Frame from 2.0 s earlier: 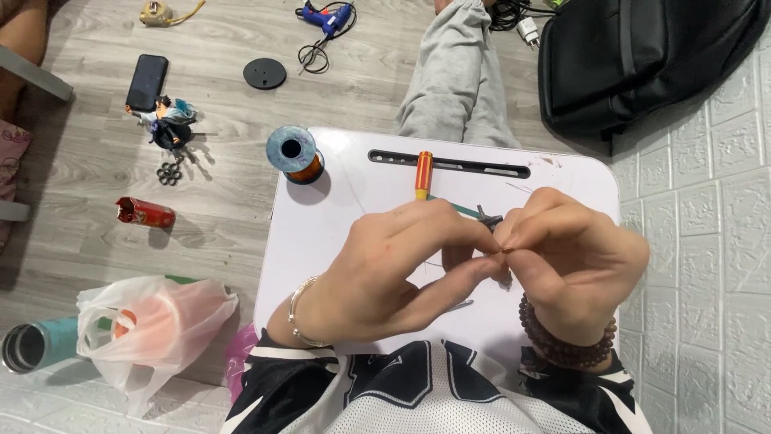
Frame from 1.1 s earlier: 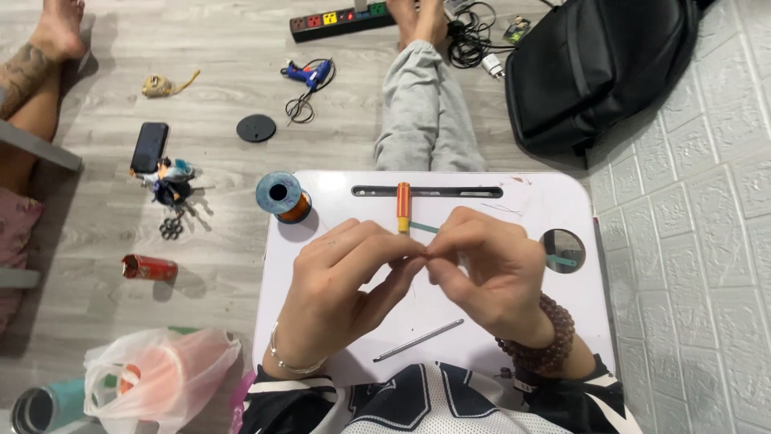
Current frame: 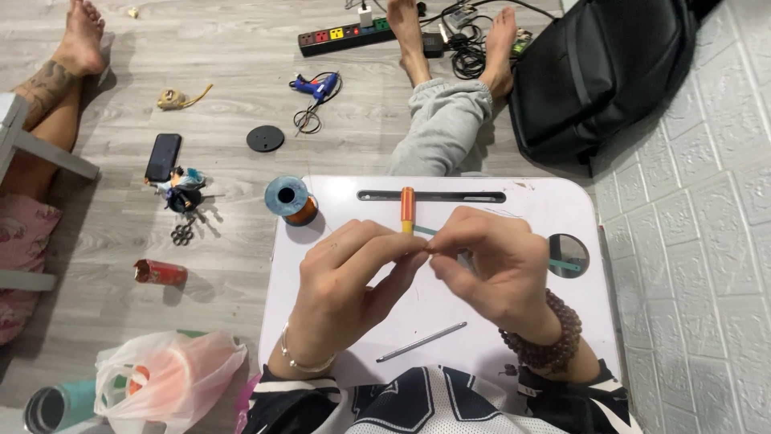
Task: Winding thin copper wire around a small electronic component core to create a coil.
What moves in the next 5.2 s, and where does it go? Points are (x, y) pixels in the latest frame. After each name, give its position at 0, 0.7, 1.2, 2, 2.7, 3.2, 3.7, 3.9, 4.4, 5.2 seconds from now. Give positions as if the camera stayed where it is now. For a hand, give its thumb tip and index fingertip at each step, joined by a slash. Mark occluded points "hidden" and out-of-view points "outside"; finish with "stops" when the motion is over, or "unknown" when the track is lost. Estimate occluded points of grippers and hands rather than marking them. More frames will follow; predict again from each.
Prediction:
thin twisted copper wire with small coil: (430, 250) (447, 256) (453, 265) (432, 243) (426, 226) (424, 233) (421, 240) (446, 248) (452, 254) (455, 260)
left hand: (418, 256)/(422, 245) (431, 262)/(429, 256) (439, 267)/(437, 262) (421, 292)/(419, 229) (405, 237)/(368, 165) (405, 224)/(382, 183) (410, 247)/(402, 215) (420, 271)/(438, 237) (439, 264)/(447, 236) (445, 269)/(446, 248)
right hand: (434, 266)/(434, 249) (458, 273)/(451, 249) (462, 271)/(463, 254) (422, 260)/(417, 227) (431, 236)/(432, 227) (429, 247)/(429, 236) (433, 267)/(426, 254) (453, 255)/(453, 238) (468, 263)/(459, 244) (468, 267)/(460, 249)

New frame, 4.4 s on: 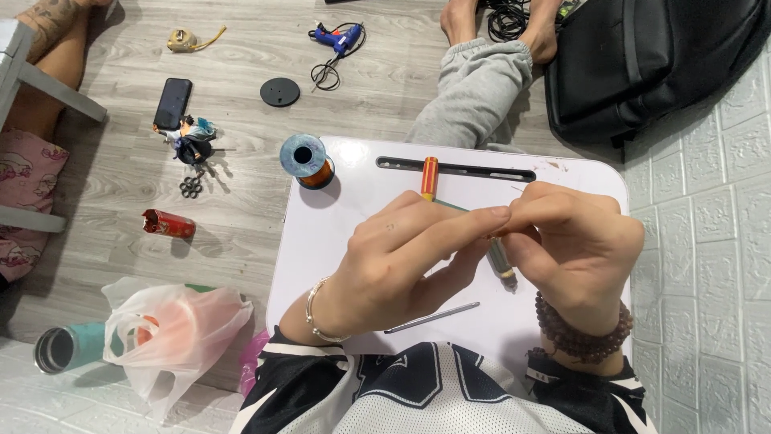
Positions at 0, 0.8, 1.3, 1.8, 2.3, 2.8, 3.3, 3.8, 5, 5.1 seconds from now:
thin twisted copper wire with small coil: (498, 235) (501, 242) (505, 245) (506, 244) (509, 244) (514, 249) (510, 253) stops
left hand: (481, 246)/(500, 216) (489, 252)/(498, 230) (492, 249)/(498, 233) (496, 247)/(499, 233) (496, 247)/(502, 235) (500, 255)/(505, 239) (500, 256)/(501, 239) (501, 250)/(503, 240) (502, 264)/(498, 245) (502, 264)/(498, 245)
right hand: (511, 246)/(504, 225) (511, 251)/(506, 231) (520, 256)/(511, 232) (520, 253)/(517, 232) (519, 255)/(520, 232) (523, 252)/(528, 235) (522, 264)/(521, 248) (518, 266)/(517, 247) (524, 259)/(526, 247) (524, 260)/(525, 248)

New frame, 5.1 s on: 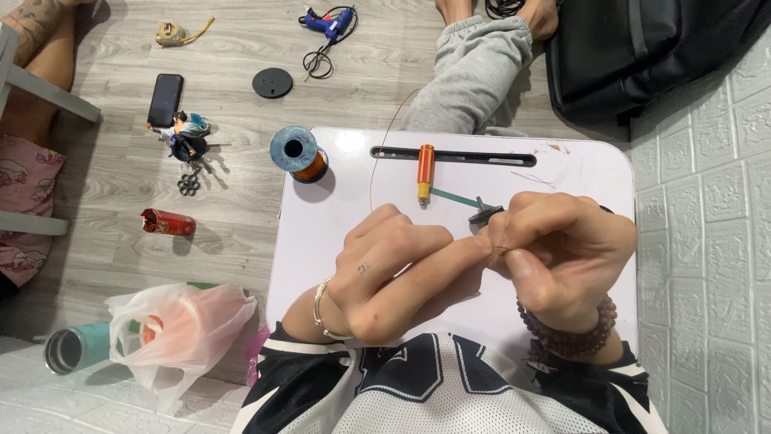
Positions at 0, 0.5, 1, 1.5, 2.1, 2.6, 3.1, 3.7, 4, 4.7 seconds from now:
thin twisted copper wire with small coil: (498, 251) (501, 254) (504, 253) (502, 263) (472, 287) (490, 303) (477, 301) (471, 300) (470, 300) (484, 287)
left hand: (489, 261)/(482, 242) (496, 256)/(492, 241) (493, 251)/(496, 241) (489, 254)/(471, 261) (494, 293)/(494, 279) (483, 307)/(478, 293) (479, 304)/(472, 292) (477, 295)/(470, 283) (491, 299)/(472, 280) (483, 294)/(486, 280)
right hand: (513, 255)/(513, 243) (488, 263)/(497, 253) (486, 266)/(488, 246) (528, 295)/(518, 246) (506, 303)/(519, 284) (492, 325)/(506, 301) (499, 327)/(502, 299) (491, 312)/(497, 286) (491, 315)/(497, 285) (499, 299)/(510, 277)

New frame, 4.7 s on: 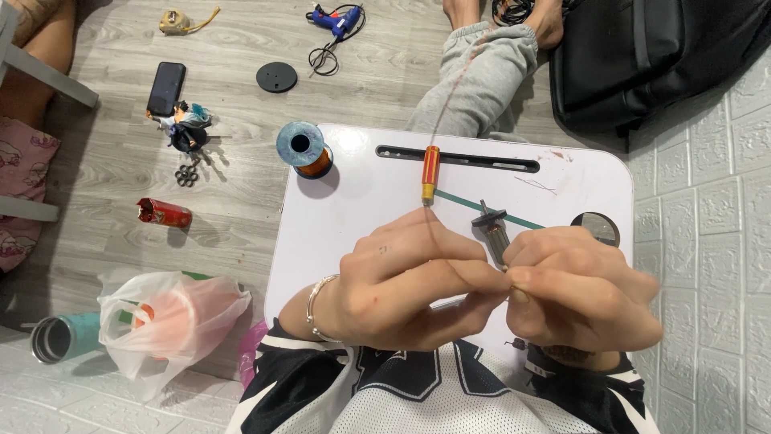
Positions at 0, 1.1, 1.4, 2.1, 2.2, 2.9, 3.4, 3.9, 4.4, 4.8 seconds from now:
thin twisted copper wire with small coil: (496, 288) (504, 281) (536, 249) (532, 240) (527, 236) (492, 237) (485, 244) (481, 251) (488, 242) (506, 240)
left hand: (495, 296)/(501, 281) (505, 299)/(509, 291) (507, 294)/(534, 267) (517, 264)/(538, 249) (522, 269)/(534, 248) (488, 245)/(492, 232) (487, 262)/(487, 252) (486, 271)/(484, 260) (495, 264)/(490, 251) (490, 255)/(490, 237)
right hand: (512, 301)/(523, 279) (520, 278)/(532, 271) (551, 254)/(563, 247) (542, 254)/(551, 239) (538, 250)/(550, 236) (515, 260)/(529, 237) (486, 268)/(503, 272) (492, 270)/(506, 271) (509, 268)/(520, 239) (516, 251)/(524, 231)

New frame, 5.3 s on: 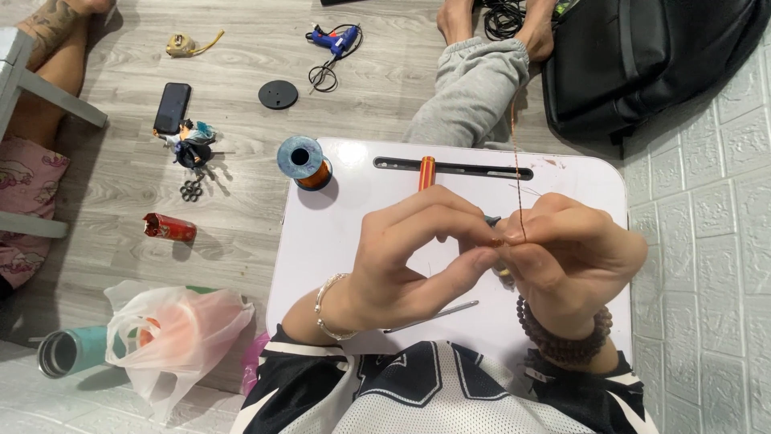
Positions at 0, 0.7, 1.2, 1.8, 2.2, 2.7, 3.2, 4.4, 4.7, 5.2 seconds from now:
thin twisted copper wire with small coil: (518, 236) (510, 237) (491, 238) (495, 234) (504, 233) (528, 218) (495, 222) (479, 218) (471, 217) (460, 204)
left hand: (490, 260)/(489, 241) (464, 250)/(472, 233) (462, 251)/(461, 241) (468, 242)/(467, 229) (471, 243)/(475, 230) (483, 240)/(483, 232) (482, 243)/(482, 233) (477, 243)/(474, 237) (470, 245)/(464, 237) (463, 235)/(460, 234)
right hand: (516, 250)/(527, 233) (504, 249)/(521, 233) (480, 246)/(493, 240) (487, 244)/(501, 233) (498, 240)/(509, 227) (532, 216)/(539, 206) (489, 240)/(509, 223) (480, 229)/(496, 231) (474, 233)/(488, 231) (477, 225)/(487, 228)

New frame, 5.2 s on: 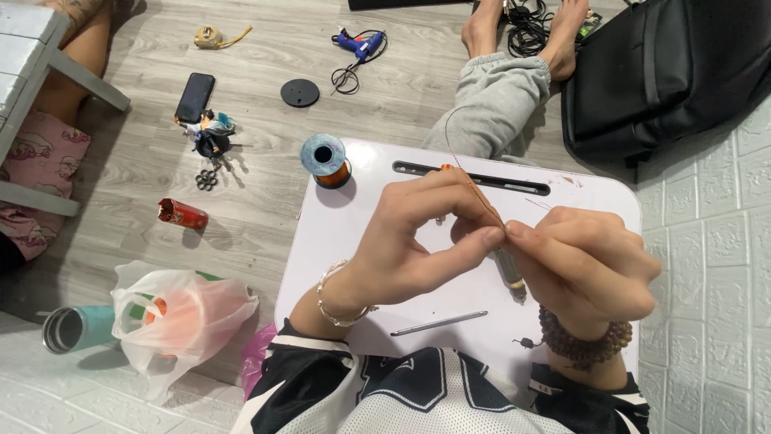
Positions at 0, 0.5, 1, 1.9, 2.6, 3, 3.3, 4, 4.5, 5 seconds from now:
thin twisted copper wire with small coil: (492, 211) (493, 211) (516, 219) (520, 246) (522, 264) (518, 256) (516, 254) (512, 235) (499, 243) (520, 249)
left hand: (496, 242)/(492, 240) (496, 238)/(494, 234) (501, 238)/(515, 217) (502, 260)/(516, 247) (504, 278)/(514, 265) (502, 281)/(511, 268) (497, 269)/(508, 258) (494, 249)/(498, 234) (486, 248)/(487, 233) (492, 251)/(494, 239)
right hand: (505, 233)/(516, 237) (504, 235)/(516, 229) (511, 226)/(532, 214) (512, 254)/(533, 241) (517, 273)/(533, 264) (523, 286)/(529, 266) (521, 267)/(525, 258) (504, 242)/(517, 247) (476, 264)/(479, 265) (504, 255)/(511, 239)

